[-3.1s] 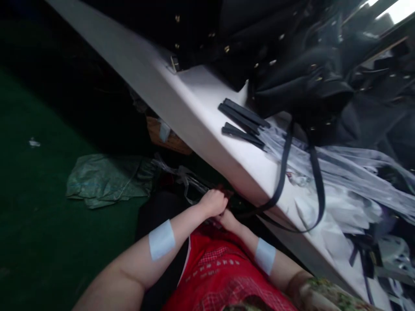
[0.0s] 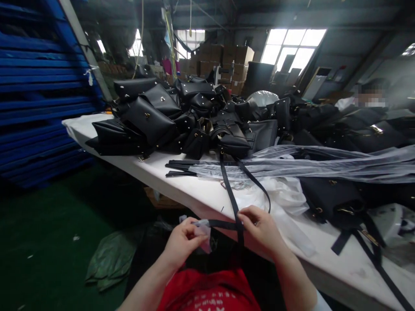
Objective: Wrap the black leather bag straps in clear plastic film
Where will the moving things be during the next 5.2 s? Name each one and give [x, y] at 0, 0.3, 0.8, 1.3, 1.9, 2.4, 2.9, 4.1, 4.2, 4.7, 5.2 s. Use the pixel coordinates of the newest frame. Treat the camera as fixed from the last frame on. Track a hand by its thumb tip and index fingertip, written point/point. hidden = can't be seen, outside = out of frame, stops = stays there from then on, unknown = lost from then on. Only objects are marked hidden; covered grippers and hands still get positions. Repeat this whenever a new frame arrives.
pair of black leather straps: [235, 223] [231, 225] [237, 224] [242, 222] [236, 221] [220, 213] hidden [215, 216] [205, 211] [200, 216] [207, 216]
clear plastic film sleeve: [203, 233] [193, 231] [201, 237] [203, 250] [202, 252] [197, 229] hidden [188, 250] [187, 242] [163, 309] [175, 297]
left hand: [208, 237]/[207, 243] [198, 231]/[195, 236] [206, 250]/[205, 251] [207, 257]/[203, 261] [208, 260]/[204, 267] [200, 232]/[205, 242] unknown
right hand: [238, 219]/[238, 225] [228, 262]/[228, 255] [243, 215]/[236, 215] [256, 204]/[248, 208] [233, 214]/[228, 218] [218, 207]/[211, 208] unknown

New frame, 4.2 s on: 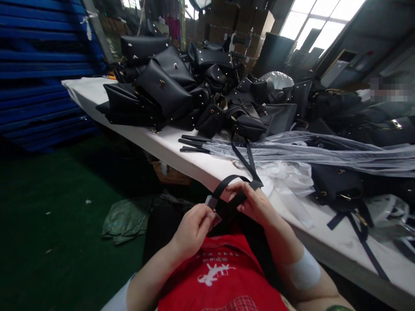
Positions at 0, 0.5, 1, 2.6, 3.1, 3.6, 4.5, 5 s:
pair of black leather straps: [230, 181] [224, 185] [228, 186] [244, 195] [247, 197] [235, 192] [238, 183] [236, 185]
clear plastic film sleeve: [211, 206] [198, 251] [205, 244] [221, 220] [218, 218] [215, 215] [224, 215] [220, 217]
left hand: [212, 216]/[212, 224] [220, 221]/[216, 231] [220, 212]/[216, 226] [229, 215]/[225, 233] unknown
right hand: [242, 185]/[229, 189] [218, 174]/[228, 181] [226, 172]/[227, 180] [231, 197]/[218, 193] [237, 233]/[216, 229] [223, 204]/[208, 202] [230, 191]/[219, 193] [233, 177]/[224, 179]

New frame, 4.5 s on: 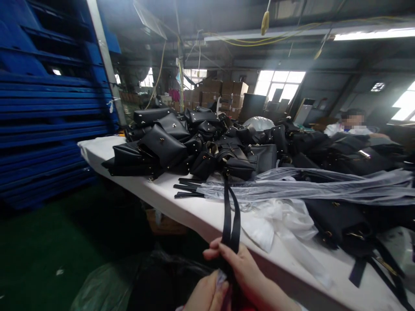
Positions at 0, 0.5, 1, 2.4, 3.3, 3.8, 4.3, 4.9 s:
pair of black leather straps: [231, 233] [229, 236] [228, 240] [247, 179] [255, 179] [246, 183] [245, 191] [247, 217]
clear plastic film sleeve: [220, 279] [217, 282] [213, 284] [230, 202] [230, 219] [229, 212] [230, 216] [232, 242]
right hand: [221, 246]/[212, 248] [224, 227]/[217, 229] [221, 235]/[212, 241] [245, 170]/[229, 178] [259, 165]/[238, 168] [243, 182]/[228, 184] [240, 195]/[222, 198] [245, 216]/[228, 217]

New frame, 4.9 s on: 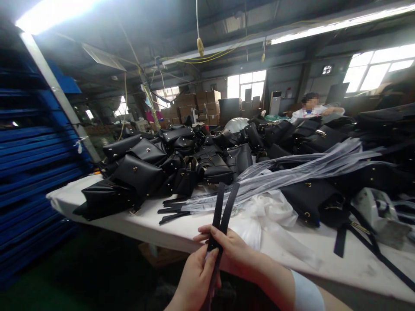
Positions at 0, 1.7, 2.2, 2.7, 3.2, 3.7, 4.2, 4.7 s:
pair of black leather straps: [219, 226] [257, 167] [226, 191] hidden hidden hidden hidden hidden
clear plastic film sleeve: [209, 257] [257, 167] [226, 191] hidden hidden hidden hidden hidden
black leather handbag: [214, 168] [214, 168] [214, 168] [218, 153] [215, 152] [212, 157] [210, 161] [215, 164]
left hand: [218, 247]/[220, 260] [172, 185]/[176, 188] [204, 191]/[202, 189] [198, 180]/[195, 174] [187, 180]/[188, 174] [190, 186]/[192, 182] stops

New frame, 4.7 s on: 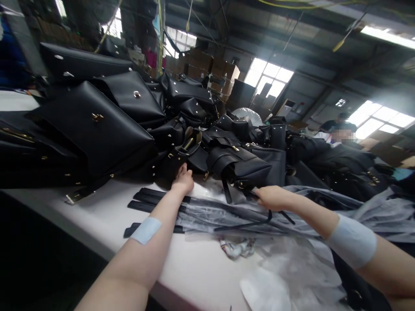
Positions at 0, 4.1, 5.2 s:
right hand: [257, 198]/[257, 198] outside [240, 295]/[233, 290]

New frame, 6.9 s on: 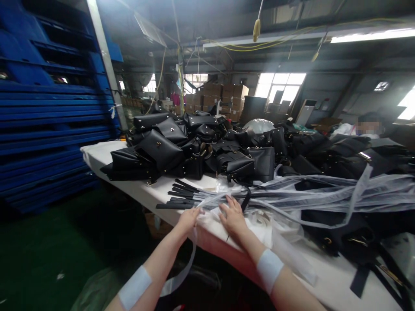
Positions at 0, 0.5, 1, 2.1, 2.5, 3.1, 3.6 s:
clear plastic film sleeve: [193, 238] [170, 268] outside outside [148, 283] [148, 275] [176, 230]
right hand: [221, 215]/[218, 205] [223, 208]/[223, 201] [223, 209]/[223, 202] [222, 213]/[226, 202] [164, 282]/[150, 279] [208, 224]/[199, 223] [245, 223]/[238, 220]

